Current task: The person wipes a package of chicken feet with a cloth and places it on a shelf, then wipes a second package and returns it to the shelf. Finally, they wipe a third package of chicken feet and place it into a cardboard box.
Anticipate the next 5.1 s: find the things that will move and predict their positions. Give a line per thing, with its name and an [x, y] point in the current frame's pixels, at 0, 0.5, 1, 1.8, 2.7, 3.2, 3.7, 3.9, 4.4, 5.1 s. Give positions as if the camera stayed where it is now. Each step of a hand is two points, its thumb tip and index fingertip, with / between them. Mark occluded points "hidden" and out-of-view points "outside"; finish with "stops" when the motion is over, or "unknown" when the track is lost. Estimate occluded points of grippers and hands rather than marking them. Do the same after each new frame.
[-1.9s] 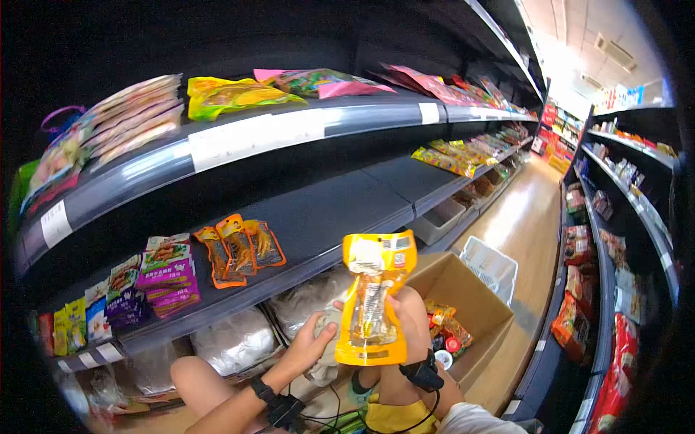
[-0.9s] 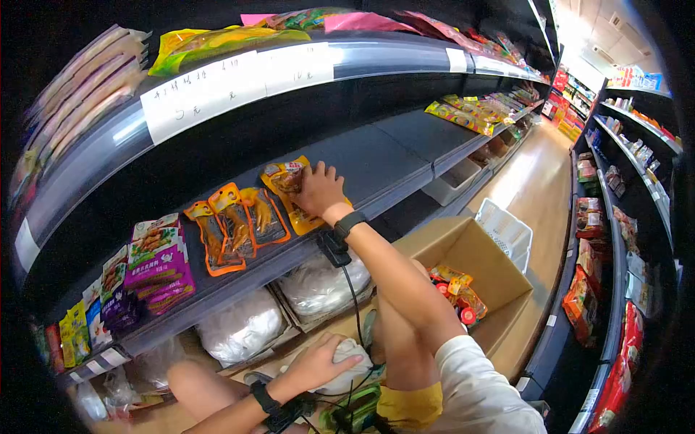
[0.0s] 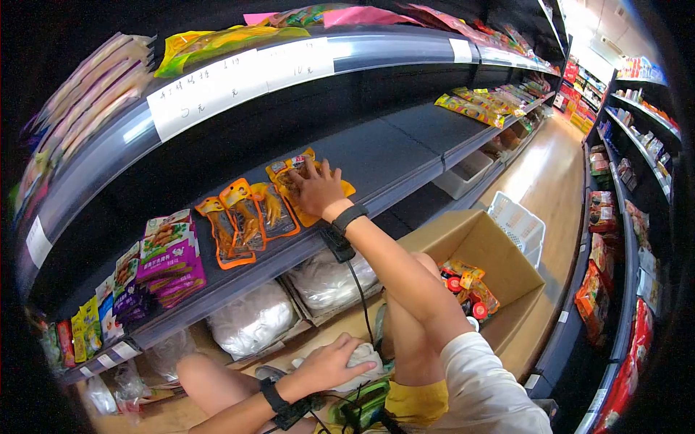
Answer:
white cloth: [356, 368] [359, 369] [358, 370] [347, 359] [349, 348] [339, 346] [304, 344] [281, 338] [299, 311] [328, 263]
orange chicken foot package: hidden hidden hidden hidden [485, 292] [449, 234] [266, 321] [248, 322] [269, 278] [279, 270]
left hand: [372, 366]/[364, 343] [376, 369]/[366, 347] [376, 370]/[367, 347] [362, 349]/[348, 330] [365, 346]/[353, 323] [340, 313]/[350, 306] [279, 322]/[281, 310] [254, 314]/[243, 300] [291, 304]/[276, 290] [294, 292]/[274, 273]
right hand: [296, 191]/[293, 171] [293, 192]/[293, 171] [292, 192]/[293, 171] [294, 182]/[291, 168] [454, 282]/[462, 275] [477, 248]/[475, 252] [324, 323]/[327, 311] [280, 318]/[268, 325] [276, 297]/[271, 296] [333, 251]/[325, 231]

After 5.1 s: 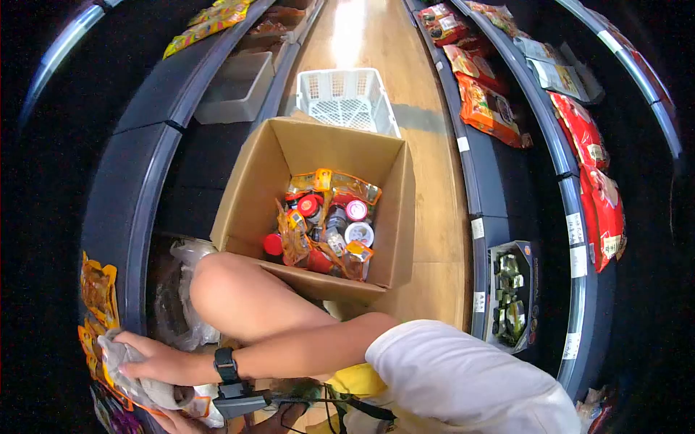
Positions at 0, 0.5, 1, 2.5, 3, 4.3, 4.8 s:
white cloth: [136, 374] [144, 367] [150, 388] [174, 431] [156, 403] [169, 425] [192, 423]
orange chicken foot package: [136, 393] [133, 359] [144, 396] [156, 400] [149, 408] [181, 414] [167, 399]
left hand: [154, 402]/[141, 391] [178, 389]/[178, 385] [165, 404]/[149, 388] [146, 419]/[149, 395] [140, 420]/[135, 396] [173, 413]/[166, 395] [187, 410]/[190, 400]
right hand: [123, 371]/[113, 347] [135, 379]/[121, 350] [153, 404]/[137, 376] [178, 419]/[165, 418] [190, 412]/[151, 408] [174, 409]/[165, 400] [159, 399]/[159, 392]

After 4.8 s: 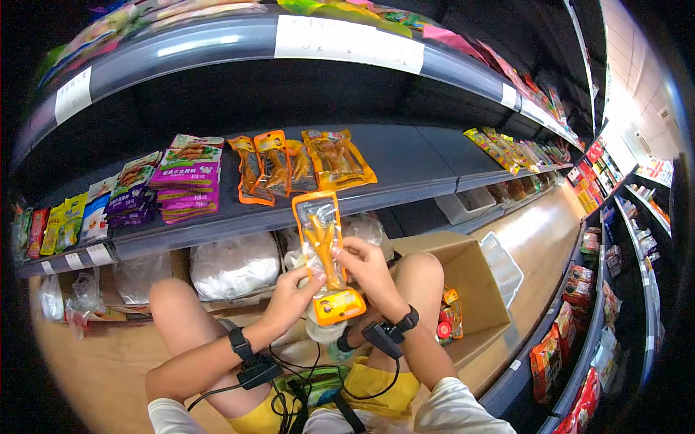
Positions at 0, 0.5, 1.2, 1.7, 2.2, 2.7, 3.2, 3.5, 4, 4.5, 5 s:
white cloth: [309, 284] [301, 293] [307, 288] [292, 267] [304, 283] [309, 289] [311, 293] [314, 292] [314, 287] [322, 286] [335, 290]
orange chicken foot package: [326, 257] [328, 258] [329, 278] [323, 243] [264, 154] [266, 158] [266, 160] stops
left hand: [323, 278]/[330, 278] [320, 277]/[321, 269] [322, 275]/[331, 280] [294, 252]/[311, 266] [306, 259]/[320, 273] [313, 267]/[324, 281] [318, 276]/[326, 286] [323, 277]/[331, 287] [320, 274]/[327, 282] [329, 280]/[335, 286] [344, 282]/[348, 286]
right hand: [335, 251]/[331, 248] [346, 264]/[345, 256] [338, 278]/[351, 254] [338, 246]/[334, 248] [275, 151]/[276, 157] [273, 152]/[275, 158] [274, 156]/[276, 157] [273, 157]/[279, 157] [337, 133]/[341, 135] [432, 305]/[439, 304] [431, 307]/[436, 309]

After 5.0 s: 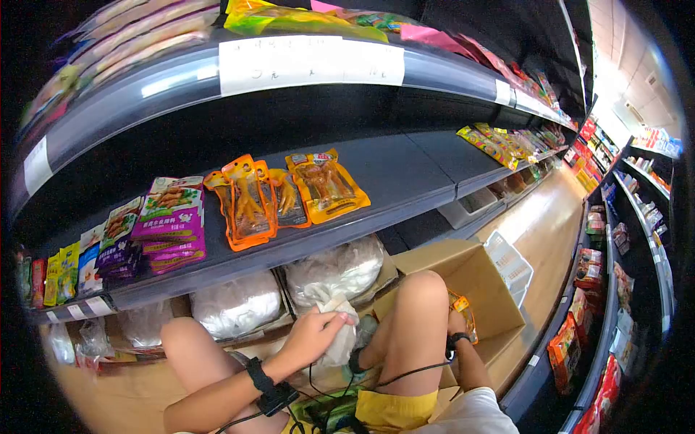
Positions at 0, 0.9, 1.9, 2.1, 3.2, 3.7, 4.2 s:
white cloth: [337, 328] [318, 304] [353, 320] [357, 313] [355, 280] [346, 266] [342, 307]
orange chicken foot package: [464, 315] [301, 307] [316, 323] [338, 309] [305, 264] [330, 313] [333, 251]
left hand: [345, 319]/[351, 321] [329, 329]/[322, 309] [321, 319]/[334, 308] [329, 314]/[346, 286] [310, 291]/[304, 279] [333, 313]/[328, 298] [323, 296]/[316, 278]
right hand: [442, 318]/[447, 319] [339, 358]/[327, 350] [364, 281]/[341, 279] [353, 299]/[332, 280] [347, 314]/[348, 286] [375, 267]/[379, 246] [337, 312]/[326, 284]

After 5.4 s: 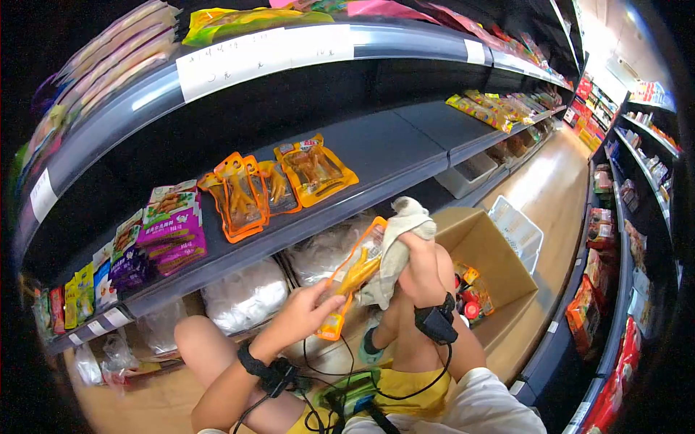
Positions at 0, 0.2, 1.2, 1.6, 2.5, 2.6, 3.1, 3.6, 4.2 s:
yellow chicken feet package: [315, 169] [315, 169] [315, 169] [315, 169] [315, 169] [303, 170] [351, 148] [358, 151] [358, 151]
white cloth: [399, 247] [399, 247] [359, 293] [380, 248] [367, 165] [356, 166] [360, 175] [320, 342] [349, 305]
orange chicken foot package: [354, 277] [346, 265] [300, 256] [347, 287] [345, 281] [343, 286] [323, 276] [316, 277] [310, 274]
left hand: [339, 298]/[338, 290] [334, 287]/[330, 275] [310, 286]/[304, 265] [348, 319]/[338, 291] [340, 306]/[330, 286] [340, 309]/[329, 290] [325, 299]/[317, 279] [308, 290]/[314, 273] [297, 275]/[313, 274]
right hand: [392, 231]/[393, 218] [390, 240]/[395, 222] [331, 305]/[328, 261] [363, 244]/[372, 223] [362, 181]/[353, 171] [336, 176]/[328, 166] [375, 162]/[364, 147] [304, 291]/[295, 262] [321, 274]/[325, 259]

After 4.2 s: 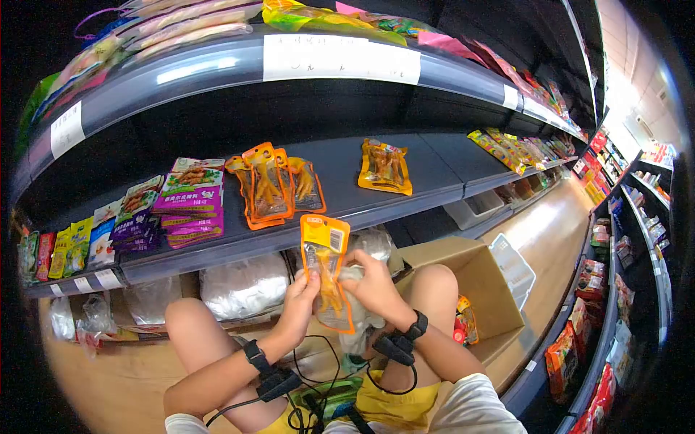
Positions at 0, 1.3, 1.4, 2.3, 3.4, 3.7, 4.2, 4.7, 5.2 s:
white cloth: [359, 309] [330, 266] [342, 268] [301, 312] [297, 283] [291, 266] [299, 286] [288, 281] [283, 280]
orange chicken foot package: [327, 273] [364, 283] hidden hidden [331, 167] [293, 174] [291, 184] [300, 187] [313, 177]
left hand: [314, 272]/[328, 274] [354, 290]/[351, 278] [354, 292]/[354, 285] [322, 329]/[317, 327] [316, 286]/[307, 290] [307, 272]/[301, 275] [313, 282]/[310, 286] [288, 267]/[286, 248] [282, 261]/[282, 246]
right hand: [338, 275]/[344, 262] [337, 298]/[335, 288] [340, 306]/[336, 295] [339, 343]/[344, 340] [330, 139]/[333, 133] [289, 153]/[295, 156] [287, 165]/[297, 168] [293, 165]/[303, 165] [259, 189]/[258, 182]

